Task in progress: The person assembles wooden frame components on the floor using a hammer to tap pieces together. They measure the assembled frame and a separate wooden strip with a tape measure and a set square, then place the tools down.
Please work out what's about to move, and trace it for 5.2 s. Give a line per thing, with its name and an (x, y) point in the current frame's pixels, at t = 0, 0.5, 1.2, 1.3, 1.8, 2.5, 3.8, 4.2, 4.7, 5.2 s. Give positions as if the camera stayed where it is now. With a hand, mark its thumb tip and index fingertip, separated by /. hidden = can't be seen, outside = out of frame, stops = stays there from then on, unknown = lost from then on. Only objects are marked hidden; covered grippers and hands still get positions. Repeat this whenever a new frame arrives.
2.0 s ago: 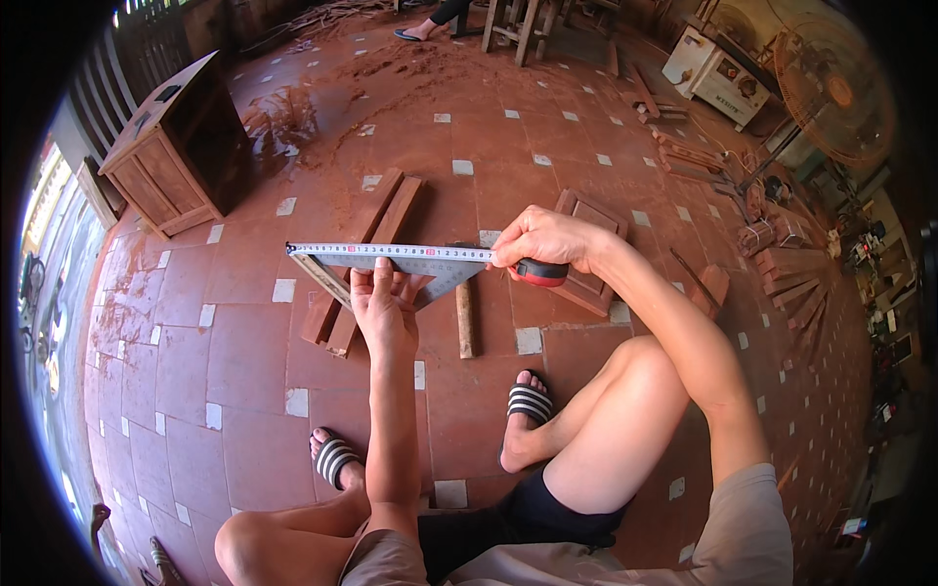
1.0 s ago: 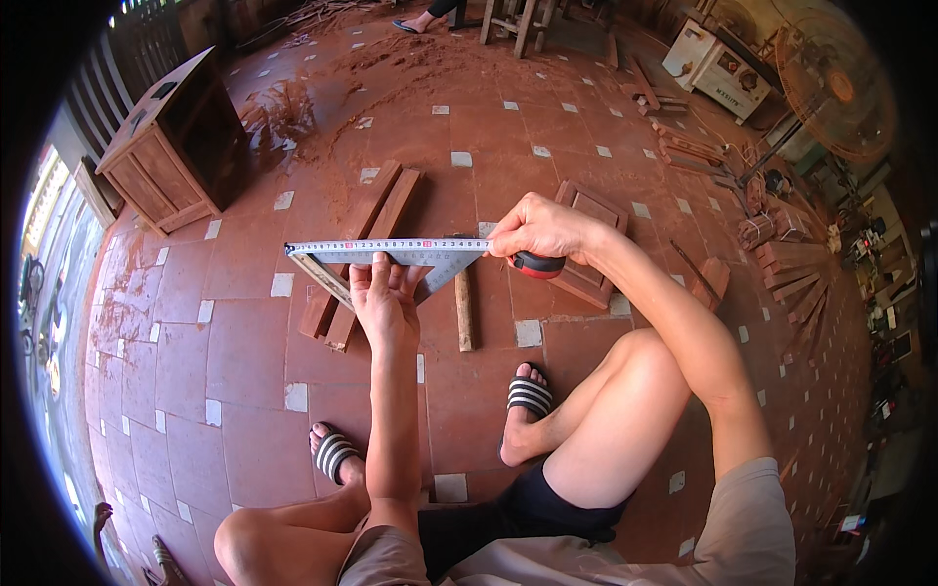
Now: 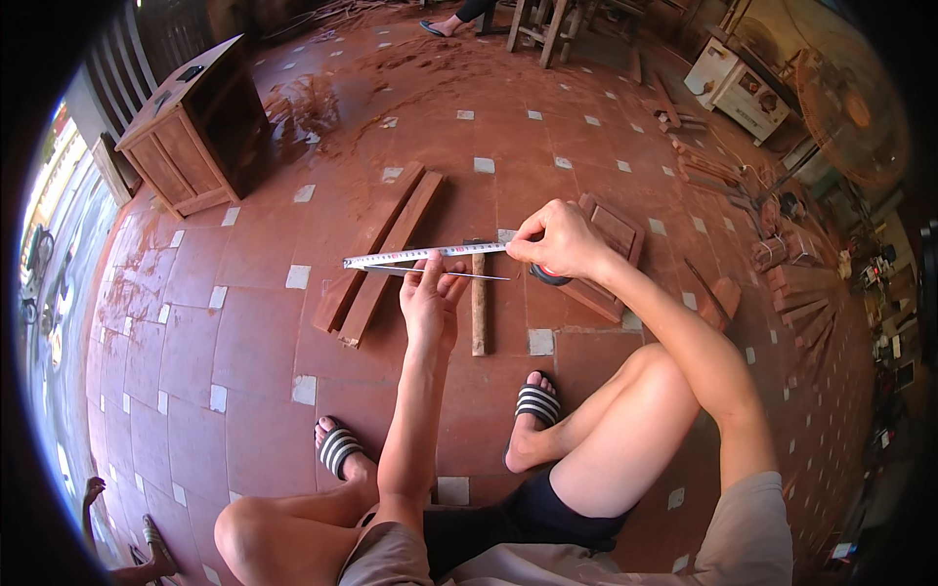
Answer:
metal triangular set square: (428, 271) (440, 274) (409, 265) (396, 266) (401, 258) (404, 256) (405, 263) (411, 269) stops
red and black tape measure: (551, 272) (553, 264) (567, 252) (566, 253) (569, 267) stops
left hand: (433, 256)/(432, 256) (445, 261)/(453, 261) (380, 248)/(395, 269) (362, 246)/(385, 269) (359, 246)/(379, 259) (355, 251)/(380, 262) (365, 251)/(388, 262) stops
right hand: (514, 249)/(517, 244) (518, 235)/(519, 240) (529, 222)/(531, 237) (528, 227)/(532, 243) (526, 250)/(535, 265) (523, 253)/(531, 268) (527, 242)/(530, 251) stops

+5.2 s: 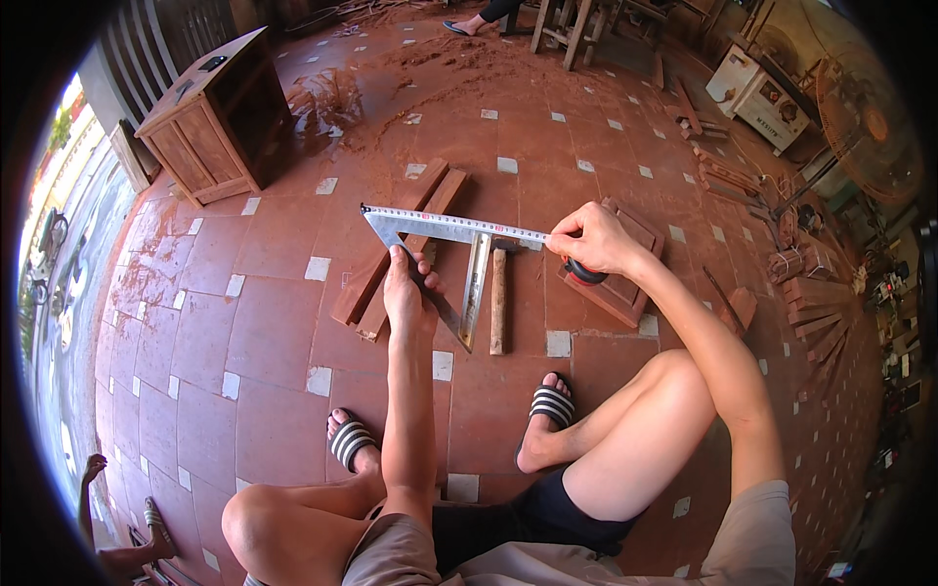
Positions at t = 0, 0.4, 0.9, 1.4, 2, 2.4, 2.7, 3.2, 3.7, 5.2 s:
metal triangular set square: (438, 264) (438, 263) (438, 264) (429, 262) (413, 259) (408, 265) (408, 265) (403, 268) stops
red and black tape measure: (585, 271) (583, 270) (584, 271) (582, 265) (577, 280) (564, 301) stops
left hand: (391, 248)/(416, 257) (391, 248)/(416, 257) (392, 248)/(417, 258) (379, 265)/(407, 269) (371, 282)/(394, 278) (372, 281)/(394, 281) (369, 282)/(392, 281) (367, 285)/(389, 285) (360, 283)/(383, 287) (353, 281)/(380, 281)
right hand: (554, 242)/(557, 248) (554, 242)/(556, 247) (553, 242)/(553, 246) (547, 232)/(550, 247) (538, 252)/(546, 272) (522, 281)/(532, 300) (519, 286)/(531, 303) (520, 287)/(532, 305) (520, 292)/(525, 305) (520, 281)/(525, 293)

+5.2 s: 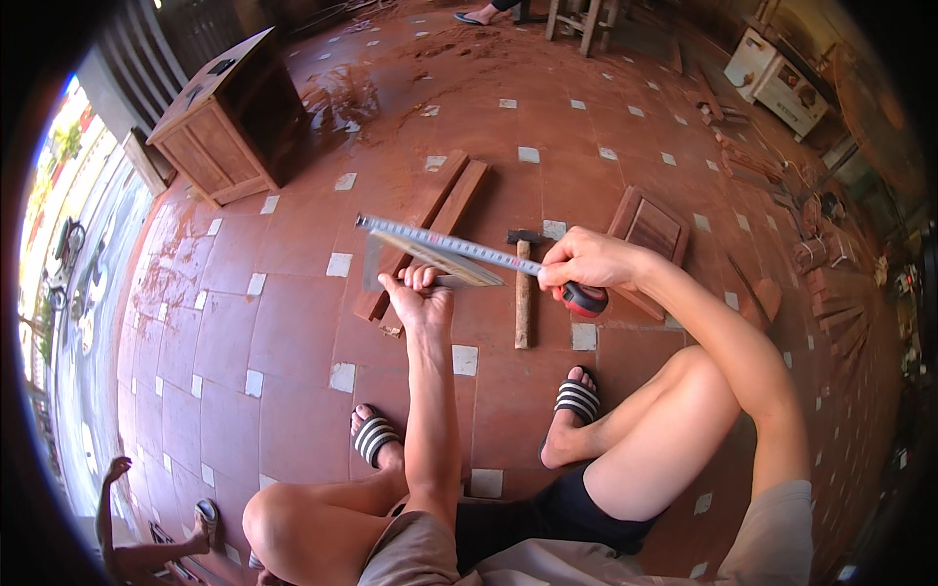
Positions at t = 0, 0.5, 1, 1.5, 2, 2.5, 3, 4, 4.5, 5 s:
metal triangular set square: (419, 261) (438, 259) (458, 278) (461, 287) (469, 247) (482, 248) (482, 246) (476, 243) (473, 244) (427, 313)
red and black tape measure: (583, 299) (584, 266) (584, 270) (588, 273) (584, 276) (585, 284) (589, 286) (588, 291) stops
left hand: (373, 278)/(401, 278) (386, 268)/(417, 271) (405, 244)/(423, 264) (419, 239)/(437, 263) (413, 249)/(442, 259) (423, 249)/(457, 256) (419, 248)/(461, 254) (403, 255)/(452, 261) (397, 257)/(450, 265) (385, 250)/(421, 285)
right hand: (543, 276)/(548, 289) (545, 230)/(552, 254) (540, 235)/(551, 262) (538, 241)/(547, 263) (535, 241)/(543, 265) (529, 259)/(544, 279) (537, 269)/(542, 278) (533, 280)/(540, 280) (534, 284)/(536, 283) (538, 282)/(550, 287)

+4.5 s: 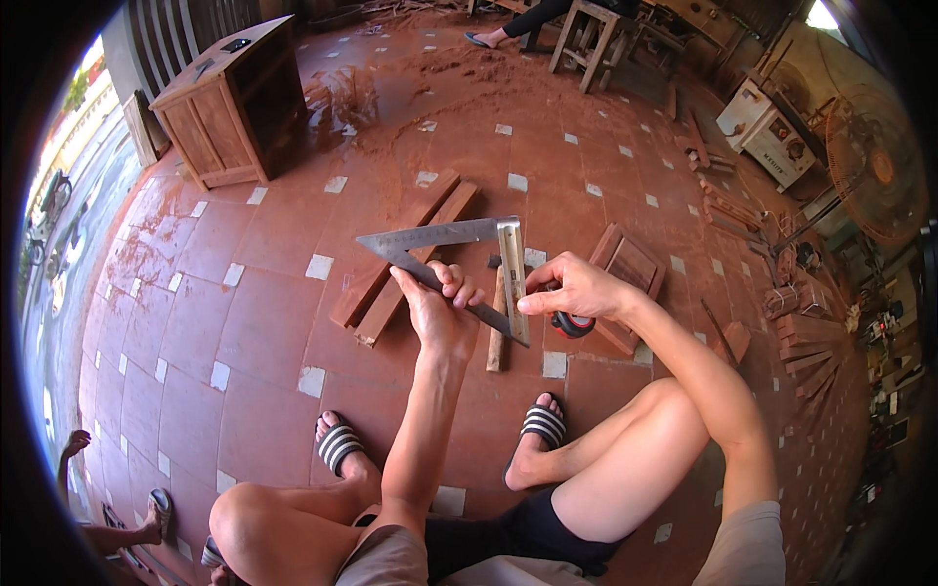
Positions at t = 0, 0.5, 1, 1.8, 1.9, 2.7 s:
metal triangular set square: (466, 264) (413, 327) (476, 327) (447, 315) (437, 315) (464, 330)
red and black tape measure: (573, 321) (579, 322) (571, 324) (585, 318) (588, 315) (597, 299)
left hand: (390, 267)/(442, 281) (379, 258)/(410, 298) (441, 267)/(522, 267) (431, 271)/(482, 292) (413, 268)/(464, 287) (431, 304)/(452, 327)
right hand: (521, 309)/(522, 308) (526, 307)/(535, 313) (517, 312)/(523, 276) (537, 309)/(548, 287) (542, 304)/(552, 289) (564, 278)/(570, 284)

